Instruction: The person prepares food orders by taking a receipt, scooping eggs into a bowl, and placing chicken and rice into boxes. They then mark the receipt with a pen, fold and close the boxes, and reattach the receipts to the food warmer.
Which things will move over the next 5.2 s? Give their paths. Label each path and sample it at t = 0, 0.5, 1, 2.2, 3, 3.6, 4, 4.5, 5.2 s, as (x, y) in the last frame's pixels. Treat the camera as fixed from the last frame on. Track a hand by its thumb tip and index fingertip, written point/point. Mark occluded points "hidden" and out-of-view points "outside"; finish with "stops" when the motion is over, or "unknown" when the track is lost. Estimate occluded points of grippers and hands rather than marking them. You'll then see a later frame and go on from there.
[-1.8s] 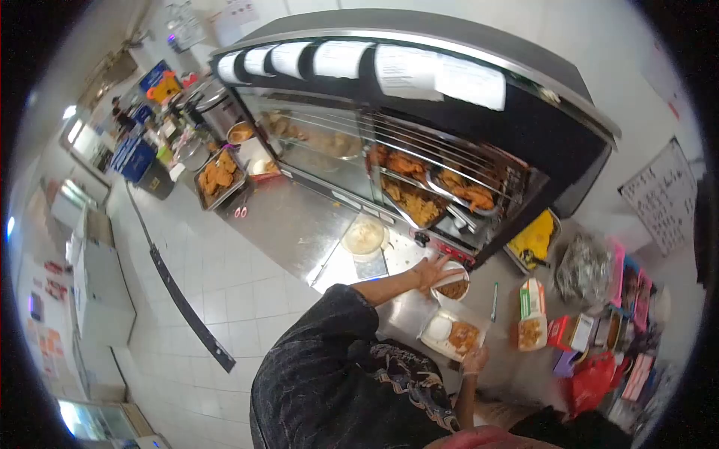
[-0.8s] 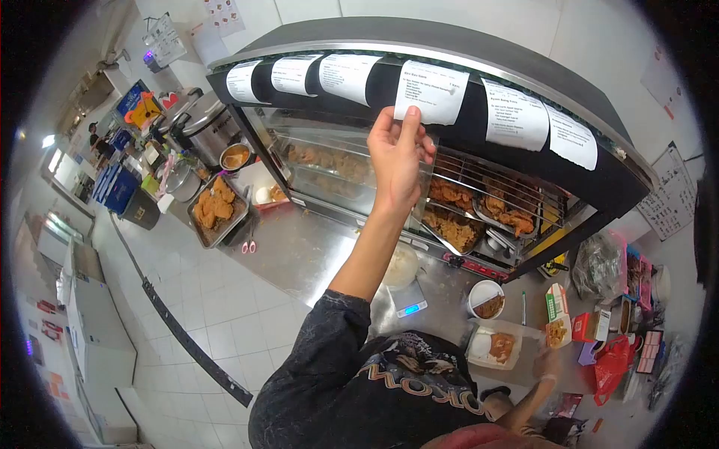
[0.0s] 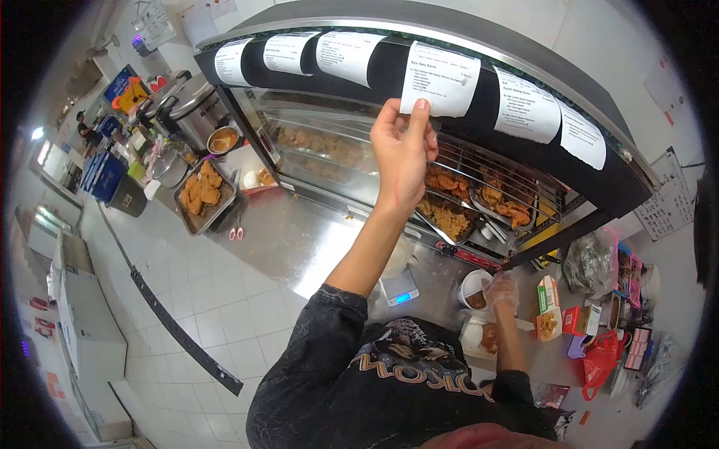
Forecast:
white order receipt: (439, 81) (438, 86) (434, 97) (484, 299) (489, 298) (497, 295) (502, 292) (508, 290) (509, 290)
round paper bowl of food: (476, 291) (477, 290) (471, 289) (496, 304) (498, 302) (524, 294) stops
small black serving spatula: (539, 257) (539, 257) (539, 257) (539, 257) (547, 237) (531, 248) (526, 249) (535, 282) (530, 284)
left hand: (423, 99)/(423, 111) (423, 110)/(421, 121) (417, 124)/(417, 136) (473, 284)/(474, 278) (488, 311)/(495, 284) (511, 302)/(520, 274) (515, 301)/(518, 273) stops
right hand: (484, 279)/(495, 268) (471, 272)/(491, 271) (458, 277)/(488, 270) (512, 298)/(515, 299) (556, 251)/(555, 244) (544, 258)/(539, 252) (539, 247)/(534, 246) (554, 288)/(553, 284) (555, 289)/(551, 282)

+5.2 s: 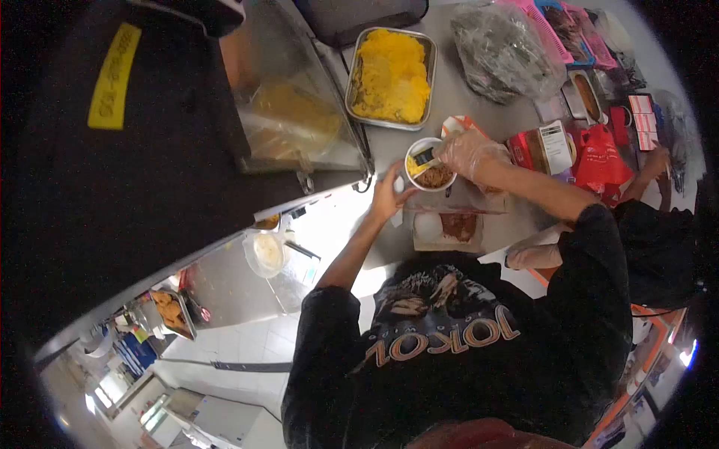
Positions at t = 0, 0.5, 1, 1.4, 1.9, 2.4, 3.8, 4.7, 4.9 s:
white order receipt: (399, 191) hidden hidden hidden (397, 192) (403, 161) (413, 200) (420, 170) (417, 171)
small black serving spatula: (426, 156) (386, 101) (386, 106) (380, 103) (378, 86) (375, 106) (433, 155) (389, 109) (394, 107)
left hand: (418, 189)/(401, 161) (420, 190)/(403, 159) (419, 190)/(403, 161) (418, 189)/(403, 163) (405, 177)/(395, 155) (401, 137)/(378, 120) (413, 190)/(403, 169) (411, 146)/(390, 127) (408, 147)/(392, 127)
right hand: (457, 154)/(446, 148) (402, 109)/(407, 106) (399, 114)/(400, 117) (389, 101)/(395, 109) (393, 95)/(389, 84) (394, 111)/(385, 101) (465, 157)/(442, 142) (398, 114)/(404, 107) (402, 108)/(404, 107)

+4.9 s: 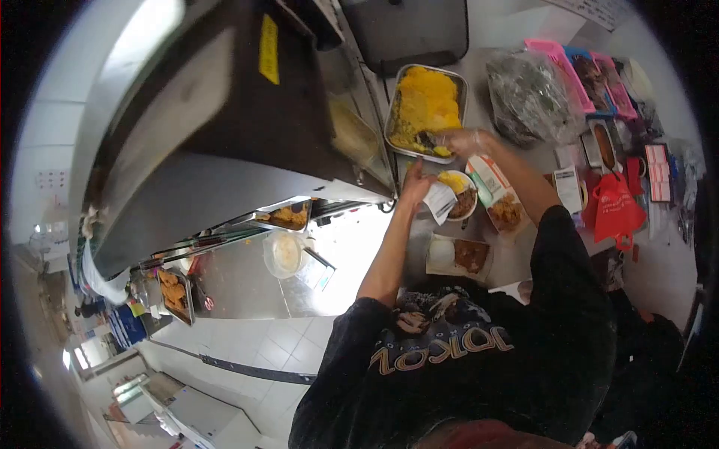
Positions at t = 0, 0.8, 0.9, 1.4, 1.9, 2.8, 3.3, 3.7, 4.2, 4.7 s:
white order receipt: (439, 201) (428, 223) (429, 221) (448, 202) (451, 194) (435, 225) (427, 229) (430, 229) (429, 247) (427, 232)
small black serving spatula: (427, 139) (459, 171) (456, 143) (439, 148) (438, 144) (462, 172) (458, 182) (432, 127) (414, 139) (414, 139)
left hand: (434, 178)/(422, 158) (429, 205)/(419, 178) (430, 207)/(421, 181) (447, 179)/(435, 167) (443, 170)/(439, 164) (436, 207)/(438, 189) (430, 216)/(431, 199) (430, 215)/(434, 199) (421, 221)/(426, 206) (421, 210)/(424, 206)
right hand: (434, 141)/(435, 141) (480, 182)/(469, 163) (478, 164)/(469, 143) (457, 157)/(450, 142) (464, 161)/(447, 134) (475, 182)/(470, 160) (481, 196)/(468, 176) (458, 136)/(462, 125) (563, 94)/(563, 90) (454, 178)/(460, 175)

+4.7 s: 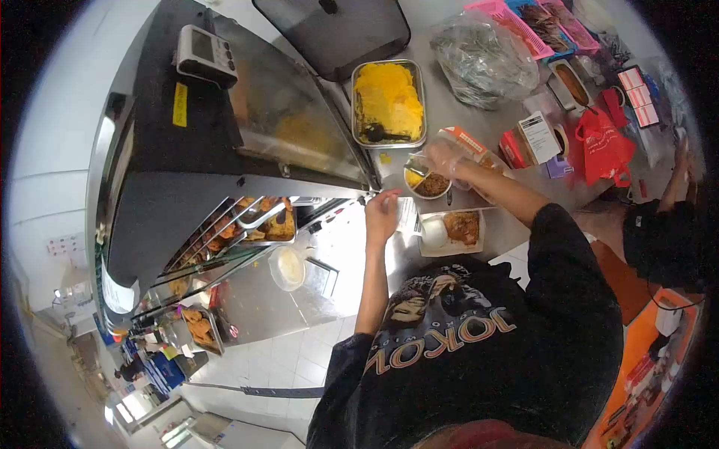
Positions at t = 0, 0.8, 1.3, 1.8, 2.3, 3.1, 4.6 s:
white order receipt: (407, 216) (400, 212) (393, 255) (478, 276) (523, 214) (517, 213) hidden
round paper bowl of food: (428, 176) (422, 175) (423, 177) (450, 162) (569, 193) (537, 193) (546, 201)
left hand: (394, 196)/(398, 192) (379, 196)/(376, 184) (390, 261)/(377, 241) (461, 264)/(459, 256) (517, 205)/(513, 205) (513, 226)/(504, 216) (213, 308)/(214, 310)
right hand: (422, 158)/(428, 154) (422, 196)/(401, 178) (423, 204)/(402, 183) (452, 192)/(429, 158) (565, 216)/(566, 180) (537, 207)/(537, 186) (290, 323)/(291, 311)

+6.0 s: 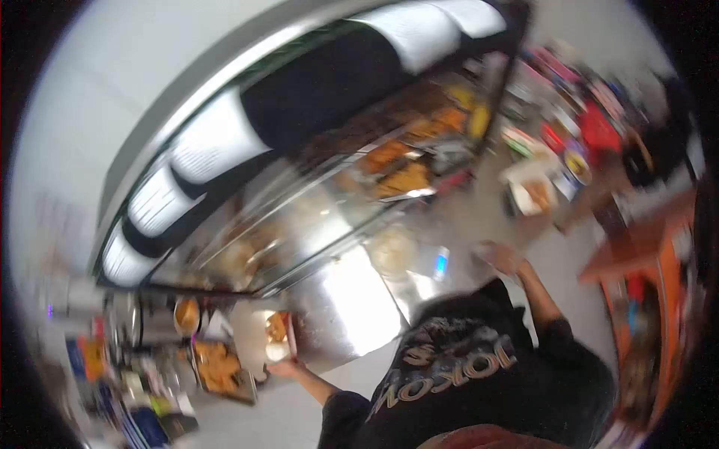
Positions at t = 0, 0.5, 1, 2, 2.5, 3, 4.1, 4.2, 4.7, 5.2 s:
white order receipt: (216, 137) (216, 137) (216, 137) (539, 170) (595, 118) (576, 115) hidden hidden (540, 91) (558, 75)
paper box of chicken and rice: (275, 336) (419, 277) (492, 209) (497, 196) stops
clear packet of orange sauce: hidden hidden hidden hidden hidden hidden hidden hidden (556, 61) (549, 26)
left hand: (264, 363)/(267, 356) (393, 305)/(384, 298) (459, 203)/(453, 210) (518, 191)/(497, 162) (585, 127)/(573, 119) (561, 121)/(552, 123) (535, 118)/(529, 135) (537, 115)/(530, 131) (540, 114)/(530, 125) (552, 95)/(539, 97)
right hand: (483, 258)/(479, 248) (540, 200)/(534, 207) (537, 198)/(532, 207) (554, 193)/(553, 187) (591, 141)/(586, 139) (573, 82)/(571, 87) (561, 62)/(565, 62) (556, 62)/(559, 61) (555, 55)/(557, 57) (562, 27)/(556, 23)

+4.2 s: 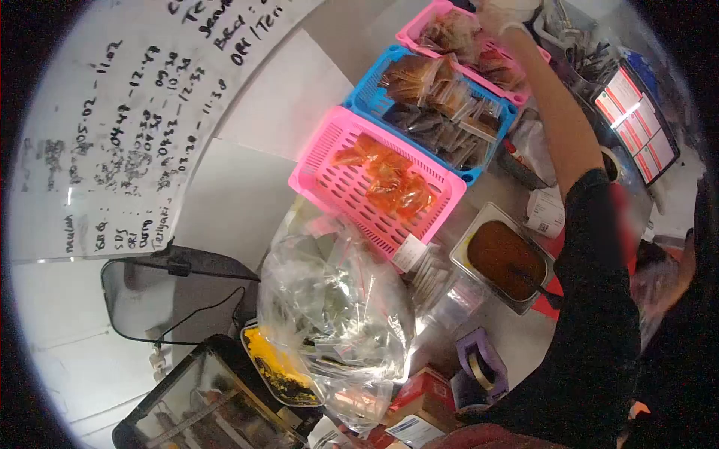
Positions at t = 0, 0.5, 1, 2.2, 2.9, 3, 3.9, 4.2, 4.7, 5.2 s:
white order receipt: hidden (318, 441) outside outside outside outside outside outside outside hidden
paper box of chicken and rice: (383, 435) (383, 435) (383, 435) (383, 435) (383, 435) (383, 435) outside outside outside outside
clear packet of orange sauce: hidden (476, 21) (186, 106) outside hidden hidden hidden hidden hidden hidden
left hand: (334, 445)/(343, 437) outside/(337, 440) outside outside outside outside outside outside outside unknown
right hand: (478, 16)/(483, 8) (464, 5)/(472, 4) outside outside outside outside outside outside outside/(306, 441) (305, 421)/(305, 409)

